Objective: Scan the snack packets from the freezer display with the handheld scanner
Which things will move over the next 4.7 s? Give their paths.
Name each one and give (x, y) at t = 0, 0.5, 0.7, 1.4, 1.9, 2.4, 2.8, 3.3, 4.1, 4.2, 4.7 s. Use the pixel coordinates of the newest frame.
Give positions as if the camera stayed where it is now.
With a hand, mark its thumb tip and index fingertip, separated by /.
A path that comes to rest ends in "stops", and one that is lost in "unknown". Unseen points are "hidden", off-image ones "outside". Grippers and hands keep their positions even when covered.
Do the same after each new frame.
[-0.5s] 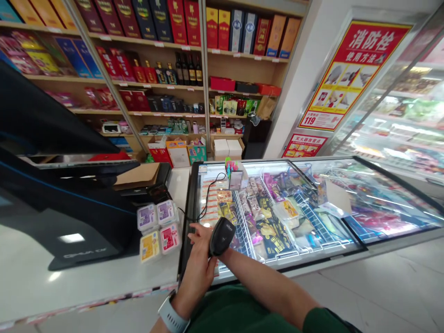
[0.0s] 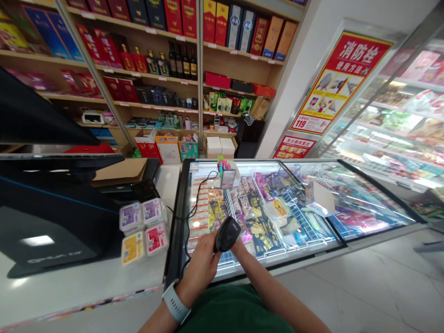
black handheld barcode scanner: (227, 235) (239, 235) (239, 236) (239, 237) (238, 237) stops
clear snack tub with yellow label: (279, 208) (279, 208) (279, 208) (279, 208) (279, 208) (278, 208) (277, 211) (273, 211) (264, 219) (263, 222) (260, 223)
left hand: (218, 250)/(223, 231) (229, 249)/(234, 233) (230, 249)/(235, 231) (230, 251)/(234, 233) stops

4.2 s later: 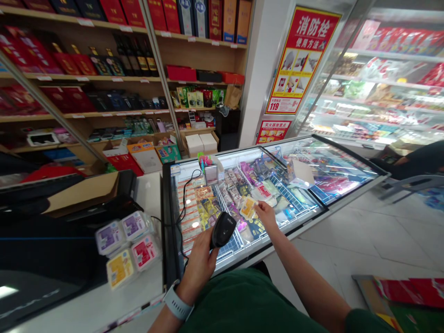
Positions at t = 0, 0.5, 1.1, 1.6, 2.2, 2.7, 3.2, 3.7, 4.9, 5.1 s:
clear snack tub with yellow label: (248, 208) (246, 210) (244, 206) (244, 203) (242, 200) (240, 200) stops
right hand: (255, 205)/(254, 205) (251, 206)/(251, 204) (248, 209)/(249, 204) (249, 207)/(250, 204) (249, 204)/(249, 200) (248, 204)/(247, 200) (247, 204)/(246, 200) stops

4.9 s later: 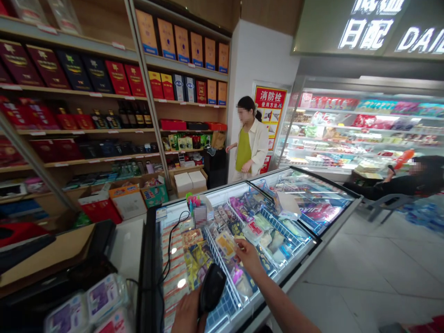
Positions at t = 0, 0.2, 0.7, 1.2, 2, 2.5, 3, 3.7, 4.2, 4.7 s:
black handheld barcode scanner: (213, 288) (213, 288) (210, 291) (186, 301) outside (160, 328) (200, 287) (215, 278) (212, 277) (210, 278)
clear snack tub with yellow label: (226, 244) (227, 244) (223, 243) (168, 279) outside stops
right hand: (234, 246)/(233, 242) (235, 247)/(233, 243) (228, 247)/(229, 241) (172, 286)/(175, 278) outside outside (220, 257)/(217, 259) (254, 237)/(260, 226) (257, 239)/(262, 229) (258, 230)/(264, 223)

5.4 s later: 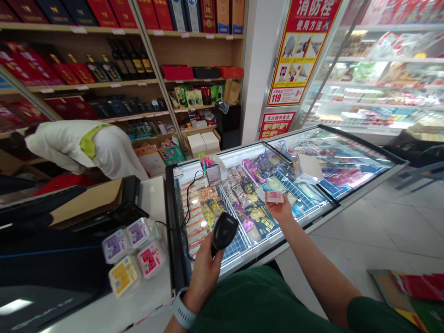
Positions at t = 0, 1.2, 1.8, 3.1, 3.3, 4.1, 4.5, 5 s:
clear snack tub with red label: (275, 197) (253, 201) (252, 196) (248, 196) stops
right hand: (281, 194)/(275, 193) (260, 199)/(253, 199) (261, 195)/(258, 194) (258, 195)/(255, 194) (257, 196)/(255, 194) stops

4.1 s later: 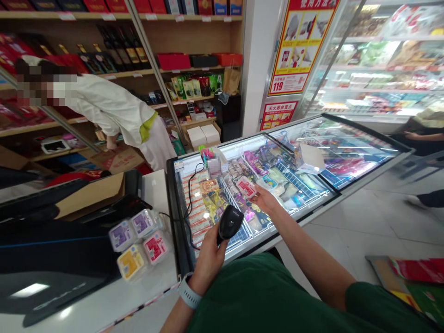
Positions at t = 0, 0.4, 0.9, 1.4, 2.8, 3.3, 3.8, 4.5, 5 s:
black handheld barcode scanner: (230, 223) (231, 223) (231, 224) (230, 225) (227, 227) (222, 232) (212, 241) (203, 244) (203, 243)
clear snack tub with red label: (246, 187) (246, 187) (246, 187) (246, 188) (242, 192) (231, 197) (202, 216) (155, 247) (153, 247)
left hand: (227, 238)/(225, 220) (228, 237)/(226, 220) (227, 238)/(227, 221) (227, 239)/(226, 221) (225, 243)/(224, 225) (220, 248)/(219, 229) (210, 258)/(208, 239) (202, 264)/(201, 247) (202, 262)/(199, 243)
right hand: (255, 186)/(253, 185) (254, 186)/(252, 186) (254, 186)/(252, 185) (254, 187)/(252, 185) (251, 190)/(247, 190) (239, 196)/(236, 196) unknown

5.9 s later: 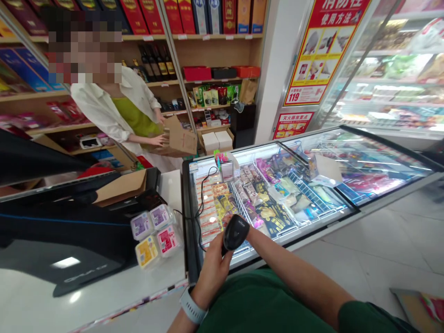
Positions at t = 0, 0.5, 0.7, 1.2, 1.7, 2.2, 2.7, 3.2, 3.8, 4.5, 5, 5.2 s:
black handheld barcode scanner: (235, 233) (245, 231) (247, 232) (248, 232) (249, 230) (248, 228) (247, 227) stops
clear snack tub with light blue label: (280, 191) (280, 191) (280, 191) (280, 191) (280, 191) (280, 191) (280, 191) (279, 190) (279, 191) (277, 195) (271, 196) (271, 196)
left hand: (232, 248)/(232, 230) (241, 245)/(241, 229) (243, 245)/(243, 228) (244, 246)/(244, 227) (243, 244)/(243, 224) (242, 242)/(242, 221) stops

